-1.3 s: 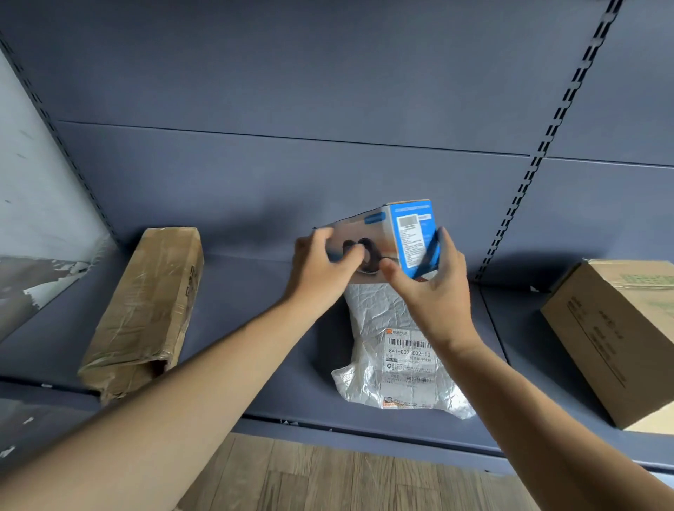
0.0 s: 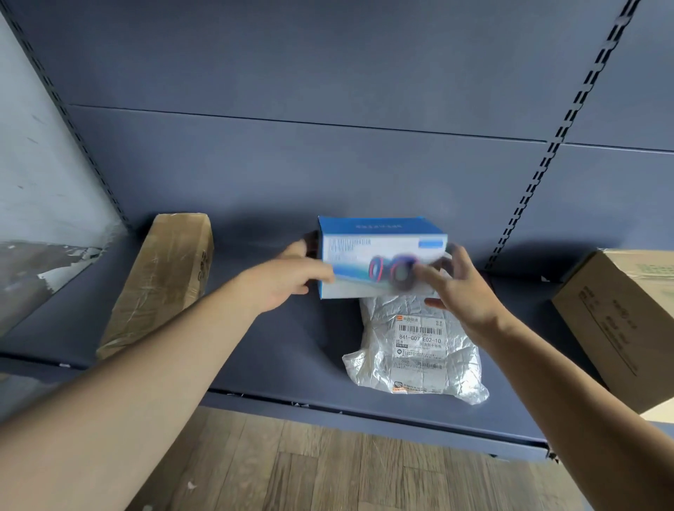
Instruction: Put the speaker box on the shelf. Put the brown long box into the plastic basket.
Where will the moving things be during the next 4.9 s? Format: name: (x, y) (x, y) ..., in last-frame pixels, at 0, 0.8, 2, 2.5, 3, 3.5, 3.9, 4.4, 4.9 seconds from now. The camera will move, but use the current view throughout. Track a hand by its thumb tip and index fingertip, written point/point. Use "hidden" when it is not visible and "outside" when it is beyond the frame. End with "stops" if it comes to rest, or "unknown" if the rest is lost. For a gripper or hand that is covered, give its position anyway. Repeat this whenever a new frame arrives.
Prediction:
blue and white speaker box: (381, 258) (310, 299) (297, 300) stops
long brown cardboard box: (161, 280) (161, 280) (200, 236) (270, 243) (262, 237) (273, 259) (326, 241) (352, 242) (406, 320)
left hand: (336, 276)/(337, 247) (259, 329)/(266, 274) (188, 248)/(185, 236) (241, 285)/(245, 248) (269, 253)/(253, 235) (281, 285)/(307, 217) (288, 220)/(269, 142) (338, 224)/(321, 207) (358, 295)/(348, 297)
right hand: (412, 264)/(419, 248) (327, 320)/(339, 289) (236, 274)/(262, 255) (279, 271)/(295, 237) (281, 264)/(297, 232) (309, 305)/(314, 211) (327, 260)/(361, 211) (369, 250)/(362, 238) (444, 310)/(429, 315)

